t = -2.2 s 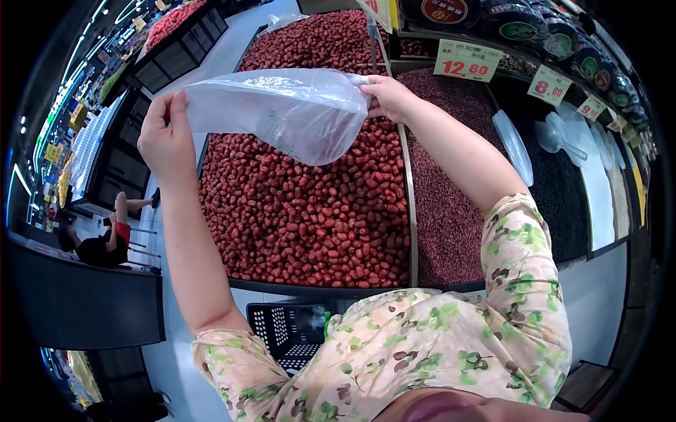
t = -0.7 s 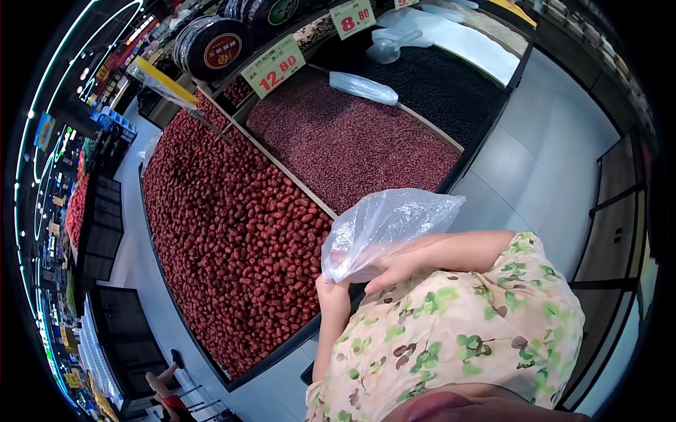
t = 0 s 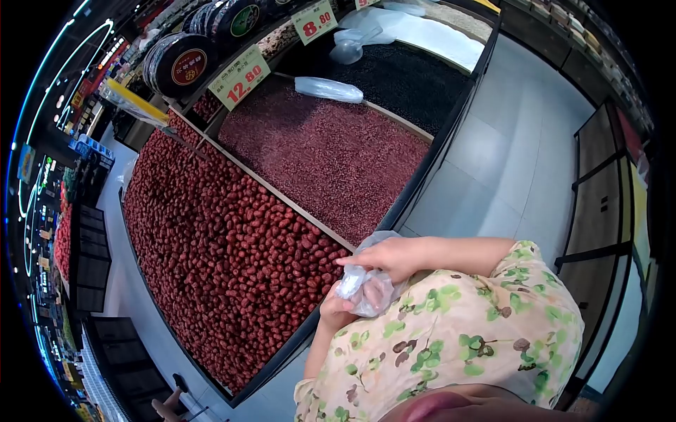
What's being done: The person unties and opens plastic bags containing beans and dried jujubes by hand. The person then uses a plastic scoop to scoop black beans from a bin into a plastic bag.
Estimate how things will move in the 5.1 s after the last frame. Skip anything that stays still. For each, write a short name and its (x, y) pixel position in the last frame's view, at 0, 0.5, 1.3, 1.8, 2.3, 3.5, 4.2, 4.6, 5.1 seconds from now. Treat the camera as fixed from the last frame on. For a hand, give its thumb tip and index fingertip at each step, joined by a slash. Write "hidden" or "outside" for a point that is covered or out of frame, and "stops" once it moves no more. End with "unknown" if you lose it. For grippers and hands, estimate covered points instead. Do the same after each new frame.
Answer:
clear plastic bag: (369, 283) (391, 231) (439, 176) (304, 173) (210, 192) (235, 165) stops
clear plastic scoop: (350, 49) (350, 49) (350, 49) (350, 49) (350, 49) (350, 49) (352, 49) (342, 55) (353, 33)
left hand: (352, 303)/(365, 300) (400, 260)/(388, 242) (433, 176)/(429, 172) (291, 214)/(289, 202) (211, 205)/(223, 199) (304, 142)/(295, 141) (380, 46)/(359, 31) (365, 45)/(357, 38) (377, 9)/(365, 8)
right hand: (381, 286)/(348, 266) (412, 194)/(410, 188) (470, 138)/(464, 135) (462, 127)/(452, 122) (463, 142)/(458, 140) (465, 120)/(459, 119) (525, 135)/(522, 135) (518, 112)/(515, 111) (509, 104)/(505, 104)

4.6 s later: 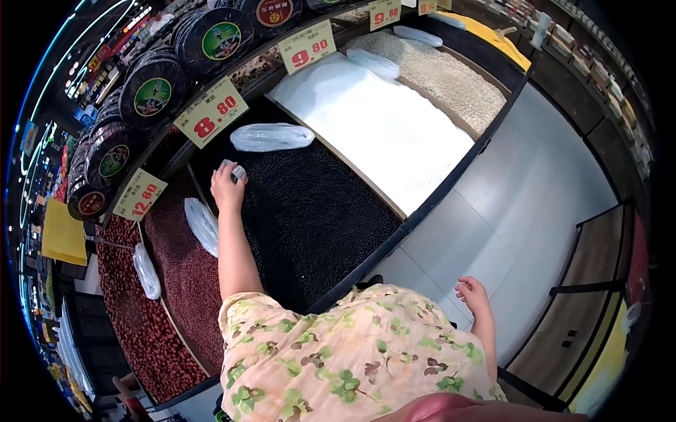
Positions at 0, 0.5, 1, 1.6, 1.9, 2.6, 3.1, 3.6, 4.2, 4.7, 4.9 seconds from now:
clear plastic scoop: (232, 171) (208, 180) (396, 251) (430, 265) (416, 251) (383, 223) (373, 194) (334, 168) (327, 166) (329, 176) (333, 183)
clear plastic bag: (271, 137) (271, 137) (271, 137) (271, 137) (271, 137) (271, 137) (274, 138) (247, 175) (313, 261) (326, 268) (324, 270)
left hand: (244, 176)/(235, 163) (209, 164)/(199, 159) (430, 234)/(435, 231) (479, 281)/(487, 262) (382, 260)/(371, 239) (223, 171)/(215, 162) (244, 133)/(241, 136) (217, 202)/(214, 203) (295, 298)/(288, 284) (300, 289)/(292, 280) (299, 288)/(289, 279)
right hand: (459, 287)/(458, 281) (457, 266)/(454, 260) (476, 247)/(469, 227) (444, 283)/(435, 243) (423, 267)/(416, 230) (389, 230)/(396, 200) (377, 194)/(383, 168) (325, 168)/(327, 145) (317, 167)/(315, 149) (339, 171)/(334, 154) (347, 178)/(339, 161)

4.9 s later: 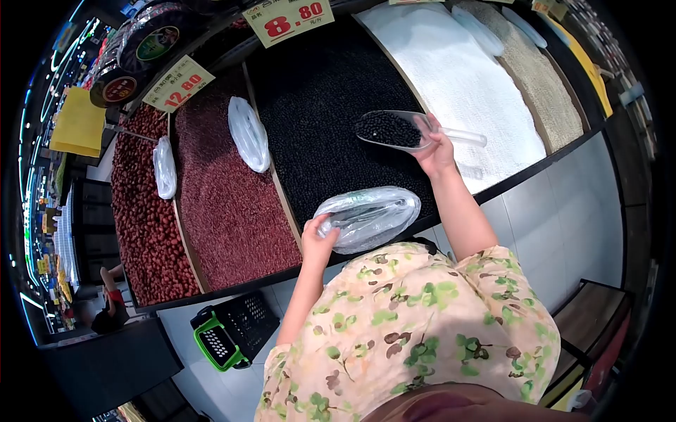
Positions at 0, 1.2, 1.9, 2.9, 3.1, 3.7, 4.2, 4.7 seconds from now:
clear plastic scoop: (407, 131) (364, 238) (401, 131) (400, 134) (403, 143) (372, 215) (339, 258) (425, 179)
clear plastic bag: (368, 218) (349, 231) (359, 221) (359, 223) (358, 225) (351, 237) (333, 244) (344, 239)
left hand: (336, 230)/(328, 216) (339, 243)/(327, 219) (330, 234)/(314, 216) (328, 239)/(318, 222) (328, 241)/(318, 221) (327, 243)/(316, 221) (309, 253)/(300, 234) (309, 249)/(303, 234)
right hand: (432, 135)/(426, 113) (366, 252)/(345, 234) (399, 125)/(404, 111) (429, 120)/(419, 113) (434, 128)/(420, 119) (393, 201)/(384, 182) (336, 269)/(322, 251) (450, 171)/(449, 154)

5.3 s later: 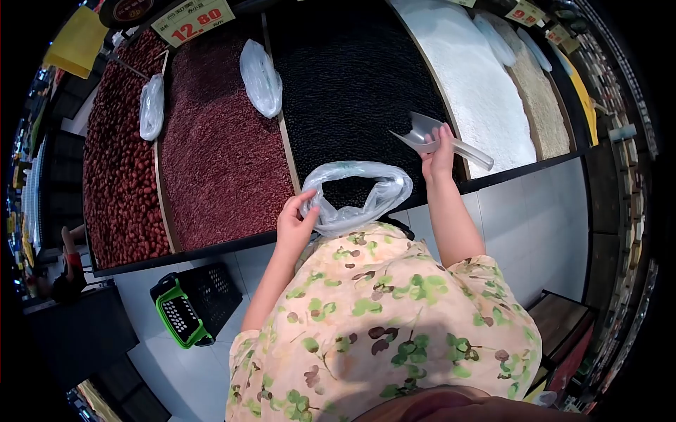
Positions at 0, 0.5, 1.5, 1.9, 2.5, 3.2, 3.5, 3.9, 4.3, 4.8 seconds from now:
clear plastic scoop: (429, 137) (426, 139) (380, 188) (371, 217) (455, 161) (430, 125) (432, 129) (439, 141) (438, 153) (417, 182)
clear plastic bag: (355, 196) (355, 197) (344, 207) (344, 205) (356, 195) (355, 186) (357, 185) (357, 194) (355, 198) (348, 205)
left hand: (315, 210)/(311, 193) (325, 217)/(315, 191) (323, 218)/(313, 194) (323, 219)/(313, 194) (325, 205)/(316, 183) (317, 196)/(310, 178) (320, 193)/(314, 176) (321, 205)/(317, 186) (323, 217)/(320, 196) (331, 225)/(326, 201)
right hand: (442, 128)/(443, 124) (449, 137)/(442, 128) (409, 177)/(395, 157) (362, 224)/(355, 193) (478, 160)/(480, 145) (443, 115)/(442, 110) (449, 118)/(444, 113) (468, 143)/(459, 133) (474, 158)/(461, 146) (457, 172)/(438, 159)

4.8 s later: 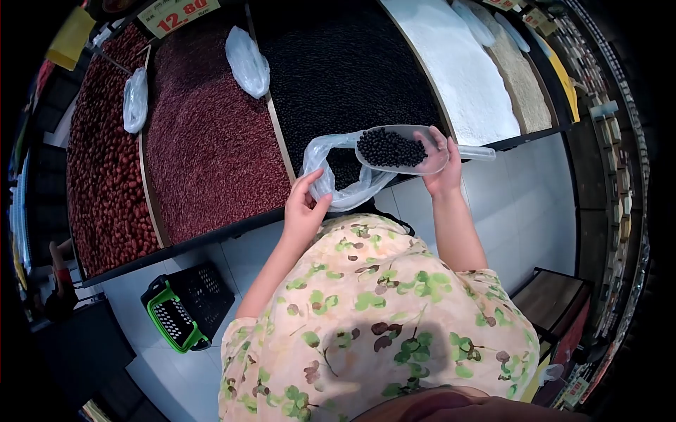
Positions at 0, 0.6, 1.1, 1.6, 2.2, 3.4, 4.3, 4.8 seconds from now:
clear plastic scoop: (410, 150) (408, 151) (428, 129) (421, 60) (408, 70) (402, 145) (419, 142) (440, 105)
clear plastic bag: (344, 174) (352, 165) (358, 158) (357, 142) (359, 143) (355, 166) (348, 168) (361, 150)
right hand: (449, 137)/(429, 127) (415, 149)/(422, 126) (448, 130)/(443, 102) (428, 52)/(430, 47) (425, 62)/(415, 59) (433, 128)/(424, 115) (435, 141)/(432, 112) (458, 96)/(457, 92)

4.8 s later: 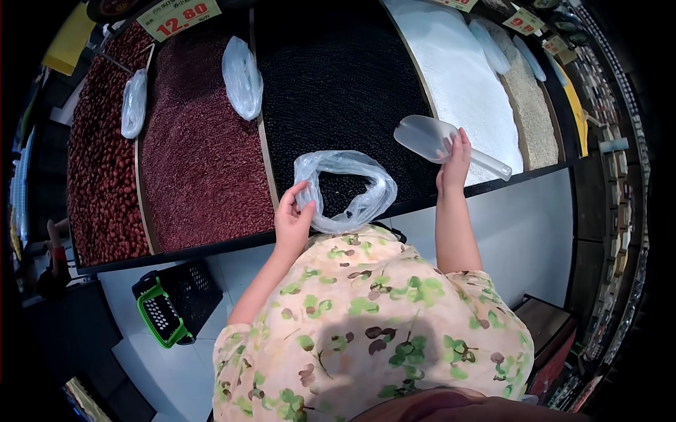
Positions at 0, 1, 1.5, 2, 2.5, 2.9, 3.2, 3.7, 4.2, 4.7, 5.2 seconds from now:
clear plastic scoop: (438, 142) (409, 122) (384, 161) (404, 154) (449, 96) (404, 82) (399, 92) (407, 113) (378, 169) (430, 136) (412, 127)
left hand: (313, 205)/(305, 181) (316, 203)/(302, 185) (315, 200)/(302, 182) (318, 198)/(304, 182) (318, 192)/(306, 177) (314, 192)/(305, 177) (316, 188)/(307, 174) (314, 197)/(302, 179) (317, 202)/(304, 182) (318, 199)/(305, 179) (322, 190)/(312, 171)
right hand: (458, 137)/(459, 129) (442, 114)/(424, 107) (397, 147)/(381, 132) (418, 161)/(404, 129) (457, 89)/(460, 80) (413, 71)/(408, 67) (425, 83)/(409, 80) (443, 103)/(422, 95) (383, 171)/(365, 143) (448, 129)/(434, 109) (409, 131)/(419, 108)

